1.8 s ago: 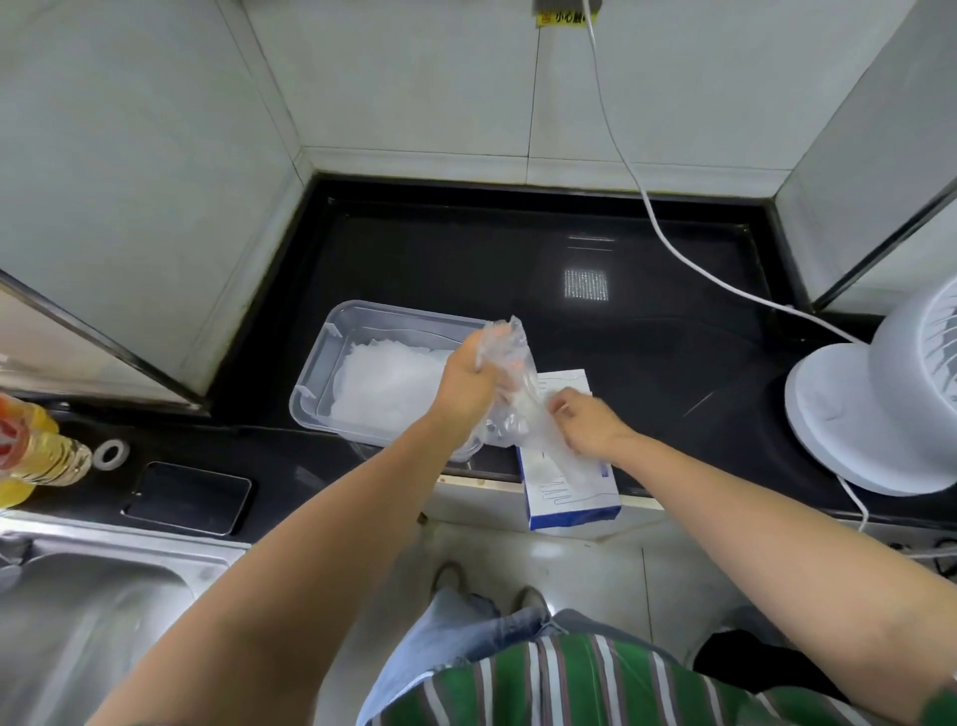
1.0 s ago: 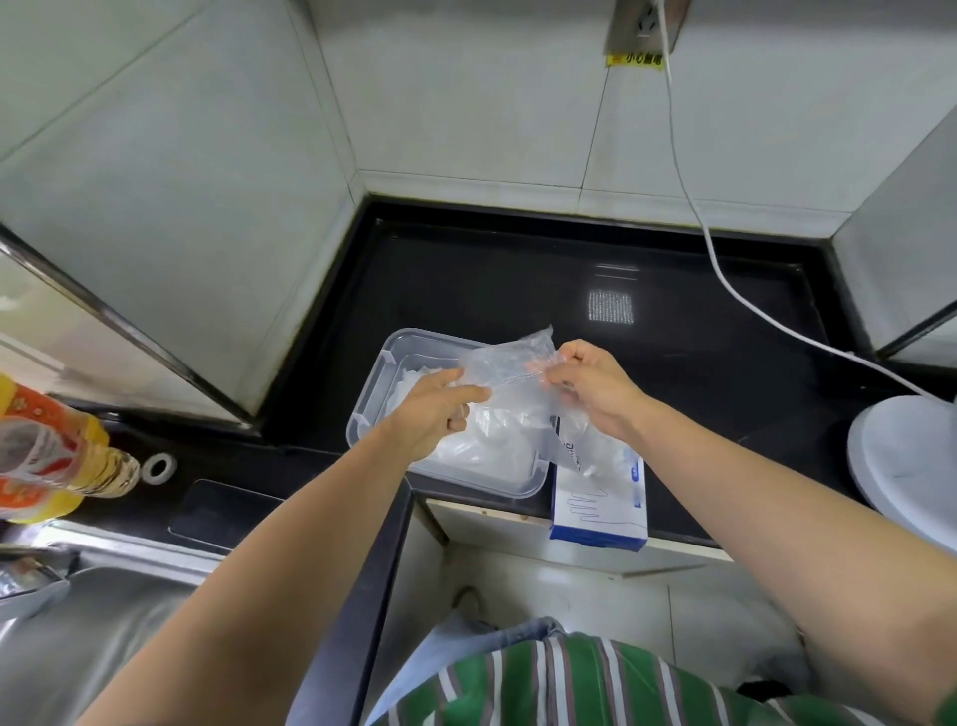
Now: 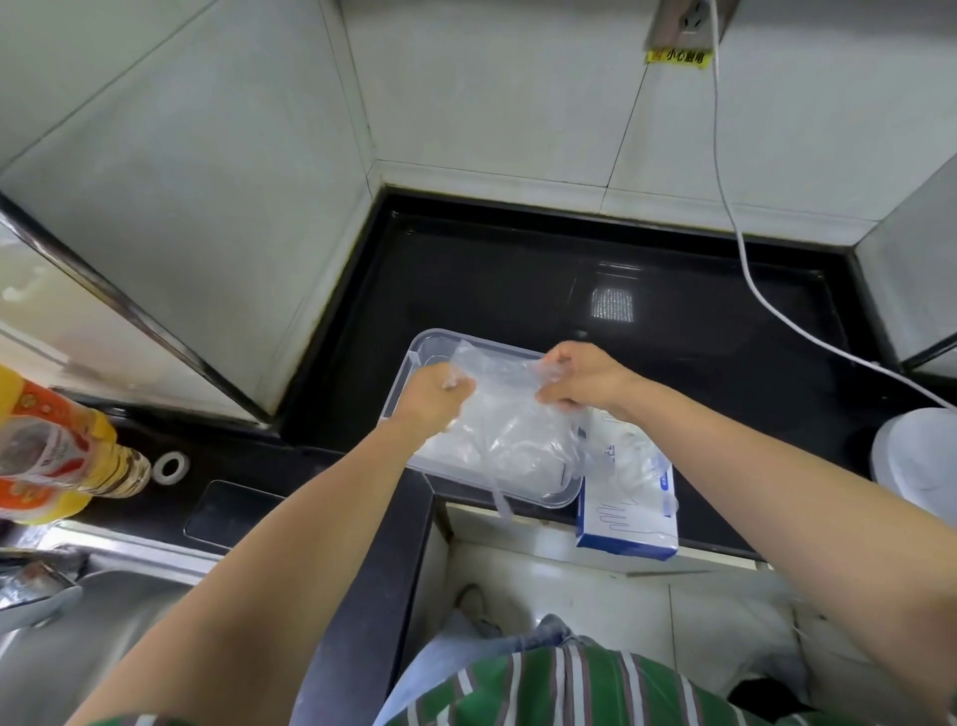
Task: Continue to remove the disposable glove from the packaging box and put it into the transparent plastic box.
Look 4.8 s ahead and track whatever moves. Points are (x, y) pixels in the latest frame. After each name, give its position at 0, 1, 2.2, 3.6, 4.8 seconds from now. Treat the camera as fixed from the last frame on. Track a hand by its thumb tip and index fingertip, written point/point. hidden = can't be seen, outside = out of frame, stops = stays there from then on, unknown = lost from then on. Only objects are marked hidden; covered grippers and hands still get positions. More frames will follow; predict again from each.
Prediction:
clear disposable glove: (508, 419) (489, 434) hidden hidden hidden
clear disposable glove: hidden hidden (636, 458) (543, 426) (486, 425)
left hand: (467, 377)/(466, 388) (473, 439)/(458, 397) (587, 422)/(559, 433) (533, 407)/(523, 395) (446, 408)/(439, 378)
right hand: (536, 398)/(538, 371) (498, 454)/(486, 394) (643, 455)/(672, 445) (550, 432)/(543, 415) (496, 451)/(487, 407)

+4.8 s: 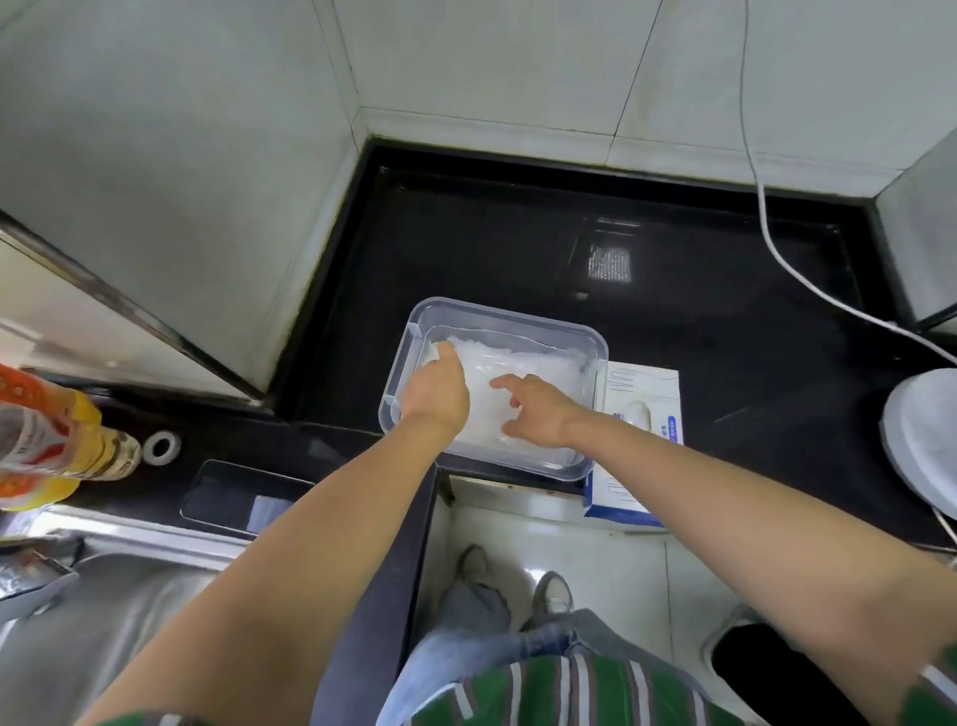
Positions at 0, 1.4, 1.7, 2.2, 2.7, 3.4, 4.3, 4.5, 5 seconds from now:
white and blue glove packaging box: (637, 434) (637, 434) (629, 440) (627, 447) (644, 424) (646, 455) stops
clear disposable glove: hidden hidden hidden hidden (656, 416) (680, 385) (583, 344) (605, 328) (554, 321)
left hand: (448, 380)/(439, 349) (513, 376)/(498, 378) (611, 409)/(574, 417) (611, 415)/(578, 388) (640, 460)/(639, 434) (668, 391)/(667, 403) (533, 327)/(542, 351) (492, 334)/(481, 332) (555, 314)/(562, 348)
right hand: (501, 424)/(490, 378) (617, 351)/(606, 361) (644, 436)/(639, 424) (640, 447)/(637, 448) (652, 422)/(653, 425) (704, 386)/(701, 384) (618, 344)/(612, 358) (655, 321)/(661, 328) (551, 339)/(529, 329)

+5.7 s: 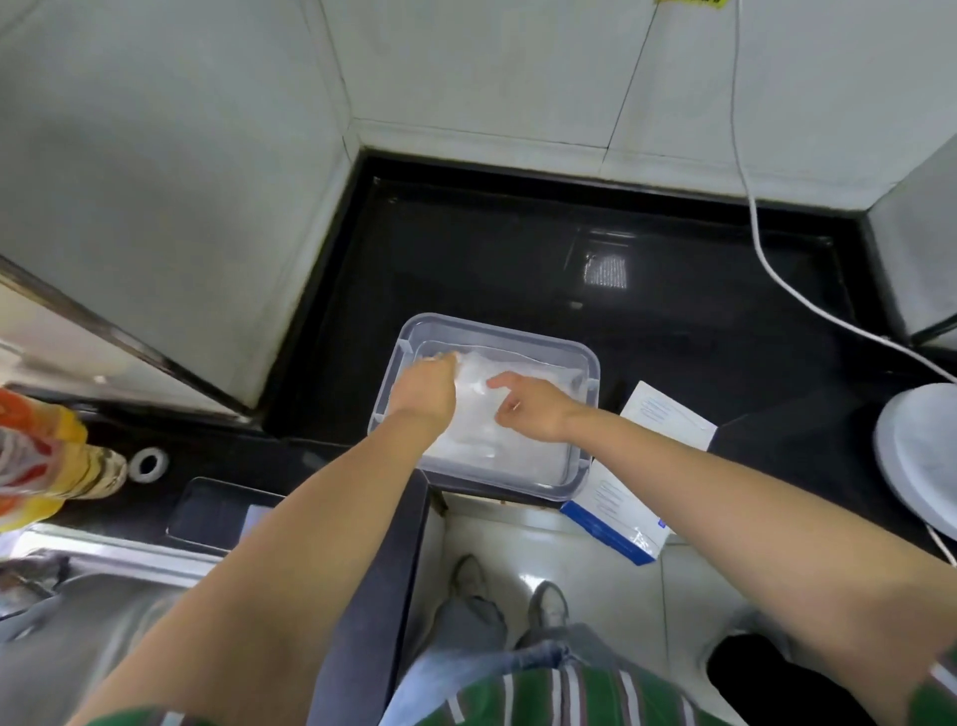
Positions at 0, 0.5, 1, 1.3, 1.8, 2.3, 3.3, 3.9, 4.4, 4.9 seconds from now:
white and blue glove packaging box: (643, 470) (643, 470) (643, 470) (643, 470) (637, 475) (624, 468) (632, 475) (640, 478) stops
clear disposable glove: hidden hidden hidden hidden hidden hidden (643, 466) (689, 415) (614, 399) (528, 386)
left hand: (442, 372)/(442, 348) (465, 436)/(468, 385) (483, 452)/(470, 382) (474, 453)/(471, 379) (605, 428)/(559, 425) (616, 425)/(597, 398) (631, 504)/(608, 438) (660, 422)/(665, 435) (571, 360)/(568, 377) (469, 354)/(461, 366)
right hand: (494, 409)/(484, 381) (493, 434)/(487, 385) (504, 439)/(510, 374) (498, 445)/(505, 383) (636, 421)/(638, 426) (635, 470)/(624, 453) (646, 453)/(655, 462) (724, 400)/(688, 393) (648, 389)/(639, 397) (580, 373)/(570, 351)

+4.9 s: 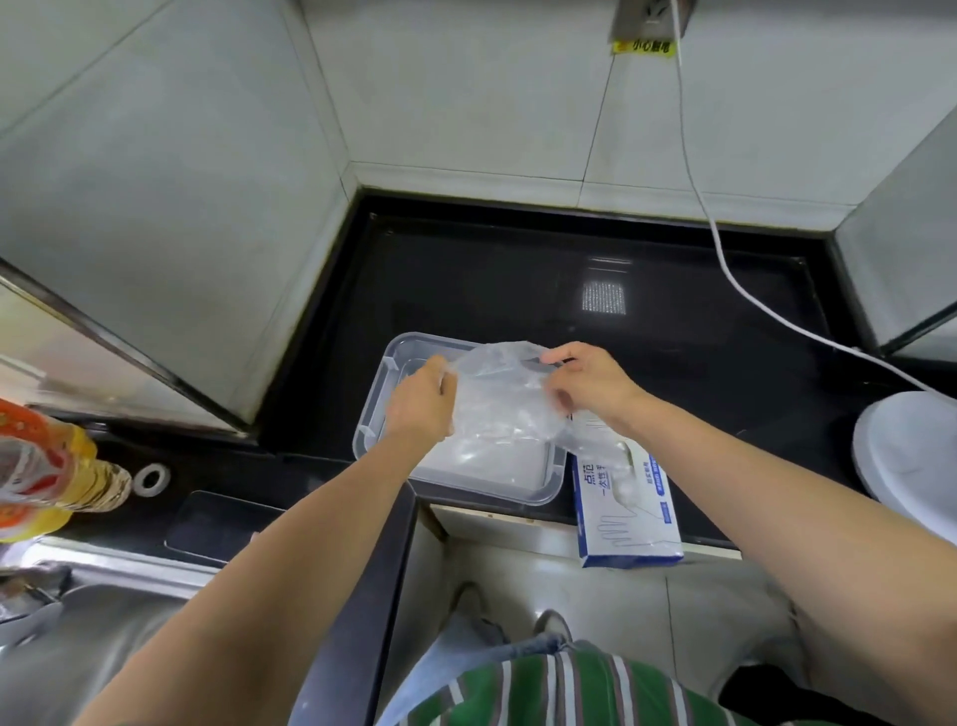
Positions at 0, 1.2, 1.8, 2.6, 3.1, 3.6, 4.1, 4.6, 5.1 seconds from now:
clear disposable glove: (505, 397) (476, 430) hidden hidden hidden hidden hidden hidden hidden
clear disposable glove: hidden hidden hidden hidden hidden (623, 481) (633, 464) (665, 458) (603, 445)
left hand: (448, 367)/(443, 379) (457, 460)/(453, 395) (466, 392)/(463, 389) (611, 503)/(601, 463) (608, 496)/(598, 447) (609, 498)/(598, 446) (608, 505)/(600, 447) (650, 406)/(638, 437) (568, 380)/(566, 392)
right hand: (554, 384)/(545, 364) (495, 473)/(490, 396) (511, 369)/(497, 372) (636, 487)/(619, 485) (617, 488)/(603, 471) (620, 465)/(620, 474) (662, 422)/(655, 446) (697, 411)/(689, 432) (620, 365)/(601, 376)

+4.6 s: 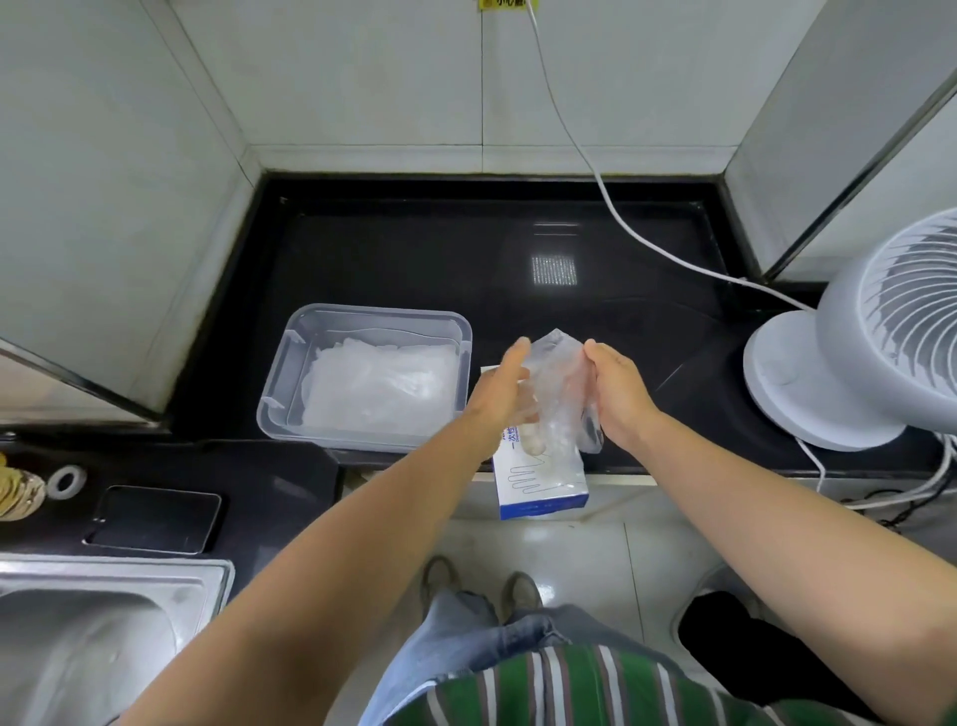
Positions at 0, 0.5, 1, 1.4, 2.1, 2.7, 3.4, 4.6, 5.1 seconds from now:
clear disposable glove: (558, 392) (494, 384) (397, 376) (376, 386) (394, 394) hidden hidden hidden hidden
clear disposable glove: hidden hidden hidden hidden hidden hidden hidden (518, 375) (418, 370)
left hand: (534, 344)/(537, 378) (457, 328)/(457, 340) (325, 344)/(332, 357) (329, 361)/(323, 336) (374, 410)/(377, 358) (386, 355)/(386, 350) (506, 452)/(501, 407) (496, 343)/(491, 352) (381, 334)/(379, 346)
right hand: (583, 345)/(576, 364) (495, 305)/(487, 320) (451, 313)/(453, 289) (396, 391)/(376, 374) (399, 411)/(397, 353) (420, 328)/(408, 336) (539, 440)/(534, 435) (523, 333)/(499, 361) (459, 357)/(454, 363)

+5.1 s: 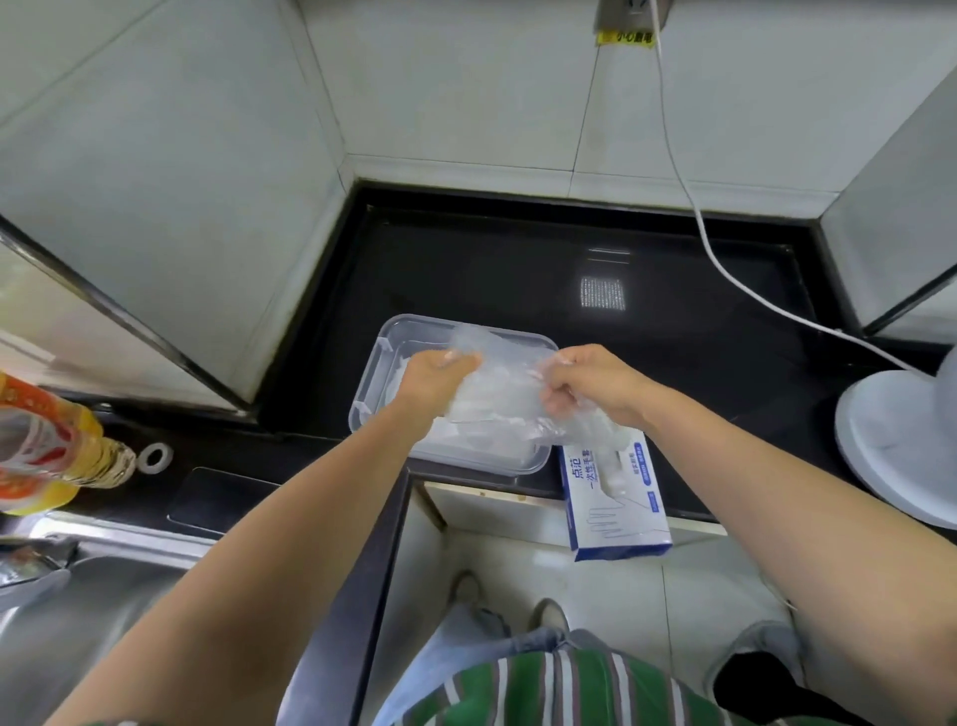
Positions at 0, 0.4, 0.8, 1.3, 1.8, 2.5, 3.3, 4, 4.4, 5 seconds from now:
clear disposable glove: (508, 392) (484, 390) (463, 399) (467, 410) (467, 409) hidden hidden hidden hidden hidden
clear disposable glove: hidden hidden hidden hidden hidden hidden (639, 423) (602, 406) (573, 405) (478, 398)
left hand: (476, 352)/(470, 363) (412, 367)/(419, 361) (427, 373)/(419, 335) (452, 437)/(445, 377) (454, 421)/(445, 375) (620, 446)/(607, 440) (592, 471)/(589, 453) (567, 358)/(580, 371) (531, 332)/(542, 359) (411, 359)/(409, 353)
right hand: (551, 383)/(549, 389) (522, 313)/(523, 293) (477, 416)/(462, 380) (484, 422)/(477, 378) (483, 398)/(479, 379) (613, 466)/(614, 468) (677, 388)/(674, 396) (628, 392)/(620, 411) (550, 392)/(559, 353) (515, 334)/(499, 326)

